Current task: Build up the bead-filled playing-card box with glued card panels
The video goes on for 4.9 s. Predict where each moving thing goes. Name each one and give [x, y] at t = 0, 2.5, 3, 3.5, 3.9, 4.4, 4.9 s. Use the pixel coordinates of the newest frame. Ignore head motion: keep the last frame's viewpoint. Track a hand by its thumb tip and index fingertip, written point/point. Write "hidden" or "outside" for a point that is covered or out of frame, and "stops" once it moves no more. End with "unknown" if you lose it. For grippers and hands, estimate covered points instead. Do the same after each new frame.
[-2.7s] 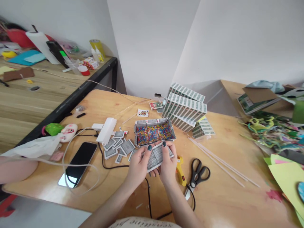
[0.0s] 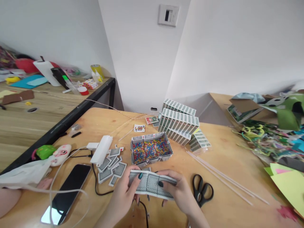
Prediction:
grey playing-card panel: [157, 186] hidden [153, 176] [153, 171] [152, 170] [154, 171] [153, 173]

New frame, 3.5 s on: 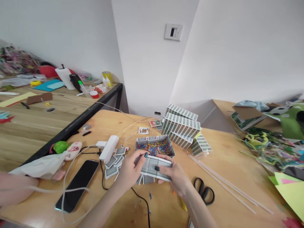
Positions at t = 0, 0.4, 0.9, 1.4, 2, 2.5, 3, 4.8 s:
grey playing-card panel: [156, 167] [155, 166] [157, 167] [156, 168] [157, 169] [157, 170] [158, 170] [162, 159]
right hand: [157, 169]/[157, 158] [155, 169]/[153, 168] [157, 169]/[155, 177] [155, 170]/[155, 177] [156, 172]/[156, 180] [155, 170]/[153, 176] [157, 165]/[153, 174] [163, 162]/[162, 172]

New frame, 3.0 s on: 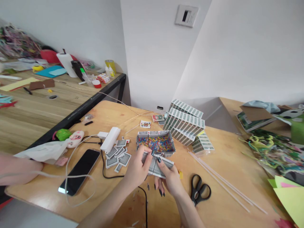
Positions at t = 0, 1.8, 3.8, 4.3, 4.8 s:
grey playing-card panel: [158, 165] [163, 155] [147, 139] [145, 141] [143, 142]
right hand: [157, 160]/[153, 169] [163, 157]/[162, 167] [149, 136]/[150, 137] [147, 138]/[148, 138] [144, 140]/[144, 141]

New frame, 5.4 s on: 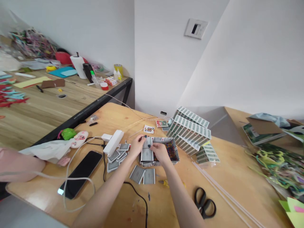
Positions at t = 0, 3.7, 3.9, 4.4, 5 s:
left hand: [145, 137]/[147, 137] [146, 147]/[150, 147] [146, 147]/[149, 147] [145, 149]/[148, 146] [145, 146]/[148, 147]
right hand: [148, 146]/[146, 147] [148, 151]/[146, 149] [148, 151]/[146, 150] [148, 152]/[145, 150] [147, 156]/[145, 149]

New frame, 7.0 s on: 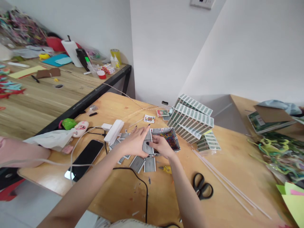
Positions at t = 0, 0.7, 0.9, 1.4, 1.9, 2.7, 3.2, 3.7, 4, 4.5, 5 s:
grey playing-card panel: [148, 143] [148, 143] [148, 143] [148, 143] [148, 143] [149, 132] [149, 133] stops
yellow hot glue gun: [168, 170] [168, 170] [168, 170] [168, 170] [168, 170] [168, 170] [177, 174] [177, 176] [178, 176] [178, 177] [185, 171]
left hand: [146, 156]/[151, 127] [146, 155]/[151, 127] [146, 155]/[151, 127] [147, 156]/[151, 127] [147, 154]/[149, 125] [148, 144]/[151, 119] [148, 144]/[150, 120] [148, 144]/[151, 121] [148, 144]/[151, 121] [148, 145]/[151, 121] [147, 146]/[153, 123]
right hand: [147, 145]/[144, 139] [148, 139]/[148, 140] [147, 139]/[148, 141] [147, 139]/[149, 141] [147, 139]/[149, 140] [189, 152]/[187, 152] [176, 181]/[182, 179] [183, 186]/[183, 184] [185, 190]/[183, 186] [185, 191]/[183, 186] [185, 181]/[187, 178]

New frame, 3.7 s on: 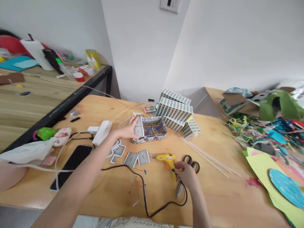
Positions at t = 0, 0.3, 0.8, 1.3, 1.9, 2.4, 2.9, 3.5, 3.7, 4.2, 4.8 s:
yellow hot glue gun: [169, 161] [170, 161] [169, 161] [175, 155] [176, 152] stops
red and green pack of playing cards: [150, 108] [150, 108] [150, 108] [150, 108] [150, 108] [150, 108] [151, 122] [153, 152] stops
left hand: [139, 138]/[139, 116] [139, 138]/[139, 117] [139, 139]/[139, 117] [138, 140]/[141, 118] [123, 130]/[125, 125] [143, 112]/[145, 110] unknown
right hand: [175, 168]/[175, 167] [176, 171]/[175, 168] [177, 172]/[175, 169] [176, 165]/[178, 162] [168, 161]/[168, 161] [146, 169]/[147, 177] [146, 168]/[146, 175] [164, 149]/[158, 142] [156, 151]/[156, 143] [155, 155]/[156, 146] [155, 159]/[150, 148]

